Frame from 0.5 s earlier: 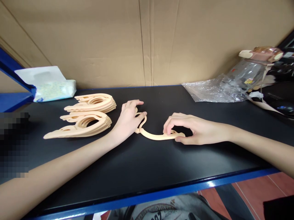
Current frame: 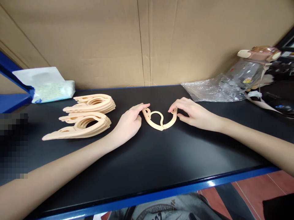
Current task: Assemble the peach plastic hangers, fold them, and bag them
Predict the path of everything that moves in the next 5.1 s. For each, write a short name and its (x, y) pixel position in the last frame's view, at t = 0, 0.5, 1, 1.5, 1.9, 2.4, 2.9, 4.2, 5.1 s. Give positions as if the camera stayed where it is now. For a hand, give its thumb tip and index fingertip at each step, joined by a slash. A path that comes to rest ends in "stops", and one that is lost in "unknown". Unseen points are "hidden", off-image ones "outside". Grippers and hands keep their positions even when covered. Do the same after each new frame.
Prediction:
peach folding hanger: (160, 122) (167, 118) (167, 120) (163, 127) (163, 132) (97, 123) (77, 123) stops
left hand: (139, 116)/(150, 106) (156, 122)/(157, 111) (158, 125)/(159, 114) (159, 137)/(165, 115) (161, 144)/(164, 121) (96, 138)/(106, 105) (72, 134)/(79, 107) (89, 133)/(88, 118) (155, 126)/(152, 110)
right hand: (178, 114)/(170, 114) (176, 111)/(173, 109) (175, 113)/(170, 112) (170, 126)/(164, 112) (171, 118)/(166, 108) (170, 121)/(165, 112) (169, 122)/(167, 115) (169, 122)/(164, 118) (168, 125)/(162, 109)

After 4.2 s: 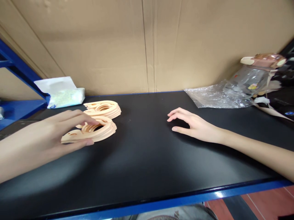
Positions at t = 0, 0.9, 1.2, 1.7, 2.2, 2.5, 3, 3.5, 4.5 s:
clear plastic bag: (217, 97) (217, 97) (217, 97) (217, 97) (220, 97) (213, 101) (202, 103) (218, 99) (178, 116)
clear plastic bag: hidden hidden hidden hidden (222, 96) (215, 100) (204, 102) (221, 98) (216, 97)
left hand: (99, 138)/(98, 124) (160, 132)/(156, 116) (159, 133)/(156, 117) unknown
right hand: (173, 129)/(169, 124) (173, 131)/(166, 116) (173, 131)/(166, 116) (174, 123)/(173, 106) (203, 103)/(207, 107) (195, 104)/(199, 108) (182, 114)/(184, 113) (195, 106)/(198, 110) (172, 153)/(167, 134)

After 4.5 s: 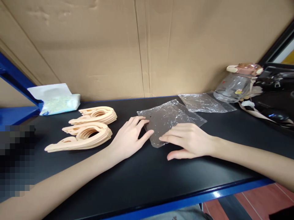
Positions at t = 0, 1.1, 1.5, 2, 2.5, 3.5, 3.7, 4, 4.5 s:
clear plastic bag: (171, 121) (168, 131) (169, 149) (167, 154) (166, 151) (168, 150) (167, 151) (168, 152) (163, 156)
left hand: (152, 130)/(150, 122) (152, 135)/(146, 117) (148, 127)/(146, 118) (154, 134)/(154, 122) (149, 127)/(150, 121) (148, 128)/(150, 125) (146, 127)/(149, 126) (146, 128)/(149, 126) (143, 130)/(146, 128)
right hand: (166, 156)/(162, 138) (174, 130)/(166, 115) (171, 159)/(155, 132) (172, 170)/(152, 136) (168, 158)/(153, 134) (189, 111)/(187, 118) (181, 107)/(176, 110) (153, 108)/(147, 104) (105, 117)/(100, 108)

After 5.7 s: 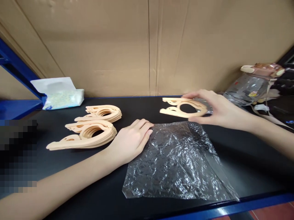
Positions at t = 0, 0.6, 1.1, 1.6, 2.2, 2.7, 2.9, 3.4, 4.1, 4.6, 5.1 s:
peach folding hanger: (185, 108) (230, 141) (214, 144) (191, 137) (172, 134) (163, 135) (162, 134) (160, 134) stops
left hand: (151, 131)/(153, 128) (152, 130)/(154, 128) (151, 131)/(153, 128) (155, 134)/(153, 128) (159, 138)/(154, 129) (157, 135)/(153, 127) (155, 135)/(154, 127) (159, 139)/(155, 127) (160, 139)/(156, 127) (156, 139)/(156, 127) (156, 138)/(156, 128)
right hand: (188, 119)/(183, 100) (237, 150)/(222, 127) (223, 154)/(209, 129) (203, 148)/(193, 124) (186, 143)/(184, 125) (187, 143)/(180, 131) (188, 141)/(180, 128) (190, 147)/(177, 126) (183, 118)/(176, 111) (119, 117)/(114, 111) (106, 121)/(105, 113)

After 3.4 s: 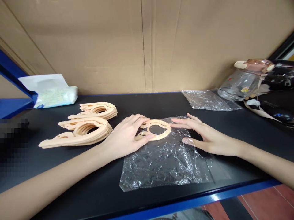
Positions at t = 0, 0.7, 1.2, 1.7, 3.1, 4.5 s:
peach folding hanger: (94, 111) (94, 111) (94, 111) (93, 110) (223, 143) (159, 133)
left hand: (154, 135)/(150, 123) (155, 135)/(151, 123) (151, 134)/(151, 123) (151, 134)/(151, 124) (153, 133)/(151, 124) (158, 145)/(153, 122)
right hand: (183, 141)/(171, 121) (176, 113)/(170, 106) (114, 114)/(109, 108) (100, 118)/(99, 110) (248, 154)/(246, 149) (175, 138)/(176, 120)

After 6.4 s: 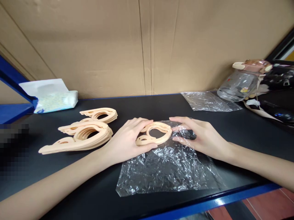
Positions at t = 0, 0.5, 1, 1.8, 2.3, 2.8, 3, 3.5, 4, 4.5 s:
peach folding hanger: (97, 116) (97, 116) (97, 116) (97, 116) (96, 112) (182, 99) (214, 119) (215, 156) (171, 158) (157, 164)
right hand: (176, 137)/(169, 119) (191, 124)/(180, 118) (194, 117)/(188, 119) (114, 117)/(108, 115) (110, 114)/(111, 113) (200, 108)/(200, 105) (240, 131)/(236, 127) (241, 164)/(235, 162) (194, 163)/(191, 158) (190, 157)/(190, 158)

